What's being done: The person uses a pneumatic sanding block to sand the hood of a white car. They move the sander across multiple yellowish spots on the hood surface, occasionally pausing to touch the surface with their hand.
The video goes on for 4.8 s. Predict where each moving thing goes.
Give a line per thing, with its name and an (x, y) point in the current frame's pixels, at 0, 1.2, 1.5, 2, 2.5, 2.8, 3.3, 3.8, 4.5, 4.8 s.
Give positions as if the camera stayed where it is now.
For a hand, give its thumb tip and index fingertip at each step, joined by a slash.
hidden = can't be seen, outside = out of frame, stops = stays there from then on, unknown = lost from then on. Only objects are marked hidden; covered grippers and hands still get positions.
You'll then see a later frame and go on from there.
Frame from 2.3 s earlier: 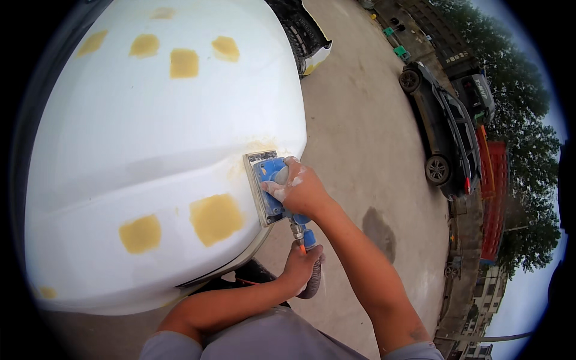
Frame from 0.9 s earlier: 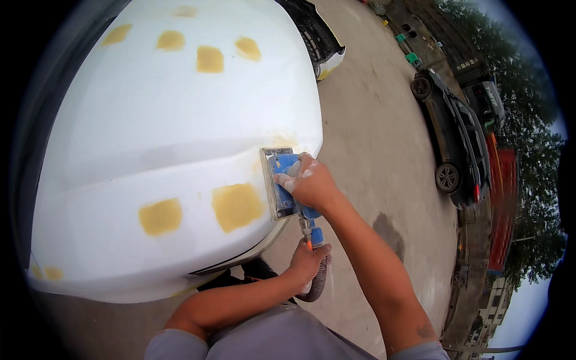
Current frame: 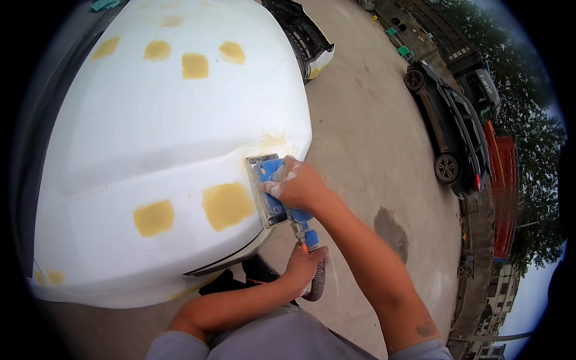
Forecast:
blue pneumatic sander with attached hoses: (273, 189) (268, 196) (270, 192) (273, 195) (265, 187) (271, 191) (318, 190) (363, 205) (359, 189) (360, 183)
left hand: (323, 246)/(322, 249) (323, 254)/(319, 258) (322, 254)/(320, 255) (327, 254)/(324, 256) (320, 246)/(319, 250) (323, 245)/(323, 248) (329, 259)/(320, 248) (288, 174)/(255, 152) (285, 166)/(249, 152) (319, 169)/(299, 142)
right hand: (265, 185)/(288, 171) (262, 196)/(283, 183) (262, 189)/(283, 174) (263, 194)/(285, 179) (255, 184)/(275, 170) (264, 190)/(279, 172) (324, 205)/(330, 180) (366, 205)/(375, 197) (364, 198)/(372, 184) (366, 196)/(375, 179)

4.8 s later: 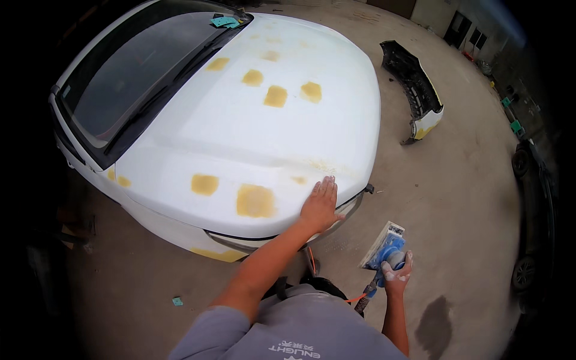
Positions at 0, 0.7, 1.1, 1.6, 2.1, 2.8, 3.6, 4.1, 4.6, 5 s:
blue pneumatic sander with attached hoses: (386, 249) (380, 256) (370, 246) (335, 183) (315, 179) (290, 186) (294, 173) (300, 178) (306, 193) (301, 196)
left hand: (344, 215)/(334, 183) (351, 191)/(346, 163) (272, 182)/(251, 155) (308, 231)/(283, 213) (341, 238)/(319, 231) (347, 217)/(317, 213) (323, 282)/(322, 281) (326, 288)/(325, 290) (311, 291)/(312, 290) (296, 282)/(293, 279)
right hand: (384, 264)/(407, 252) (378, 272)/(402, 261) (374, 265)/(392, 244) (351, 200)/(338, 175) (325, 189)/(310, 162) (283, 187)/(280, 155) (289, 172)/(288, 145) (297, 180)/(295, 158) (306, 196)/(301, 167) (285, 191)/(295, 178)

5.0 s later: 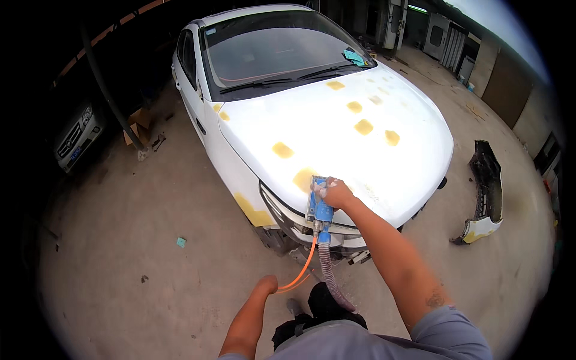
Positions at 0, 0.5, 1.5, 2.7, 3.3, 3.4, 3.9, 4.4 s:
blue pneumatic sander with attached hoses: (320, 201) (312, 186) (320, 190) (305, 182) (294, 175) (300, 176) (314, 182) (314, 191)
left hand: (273, 279)/(273, 276) (319, 201)/(305, 187) (326, 198)/(308, 186) (312, 179)/(290, 171) (300, 169)/(279, 164) (306, 172)/(284, 166) (321, 179)/(300, 171) (320, 190)/(300, 182)
right hand: (310, 187)/(326, 187) (306, 179)/(314, 184) (382, 166)/(384, 168) (379, 169)/(378, 166) stops

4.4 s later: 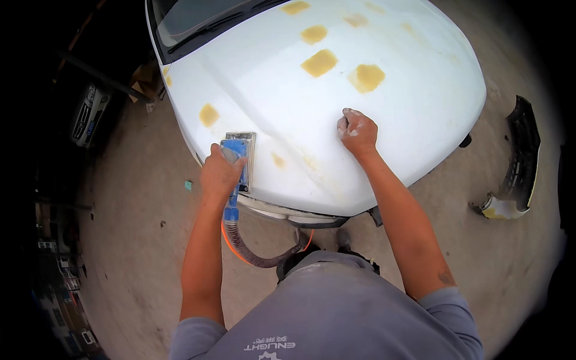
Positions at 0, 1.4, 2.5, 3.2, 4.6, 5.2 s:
blue pneumatic sander with attached hoses: (237, 163) (229, 167) (219, 148) (230, 150) (230, 145) (239, 135)
left hand: (243, 161)/(219, 154) (233, 169)/(209, 162) (223, 143)/(201, 138) (237, 145)/(211, 142) (235, 173)/(232, 150) (243, 144)/(235, 131)
right hand: (345, 121)/(344, 113) (348, 122)/(348, 114) (346, 123)/(346, 116) (344, 121)/(344, 115) (276, 206)/(292, 188) (277, 192)/(294, 173)

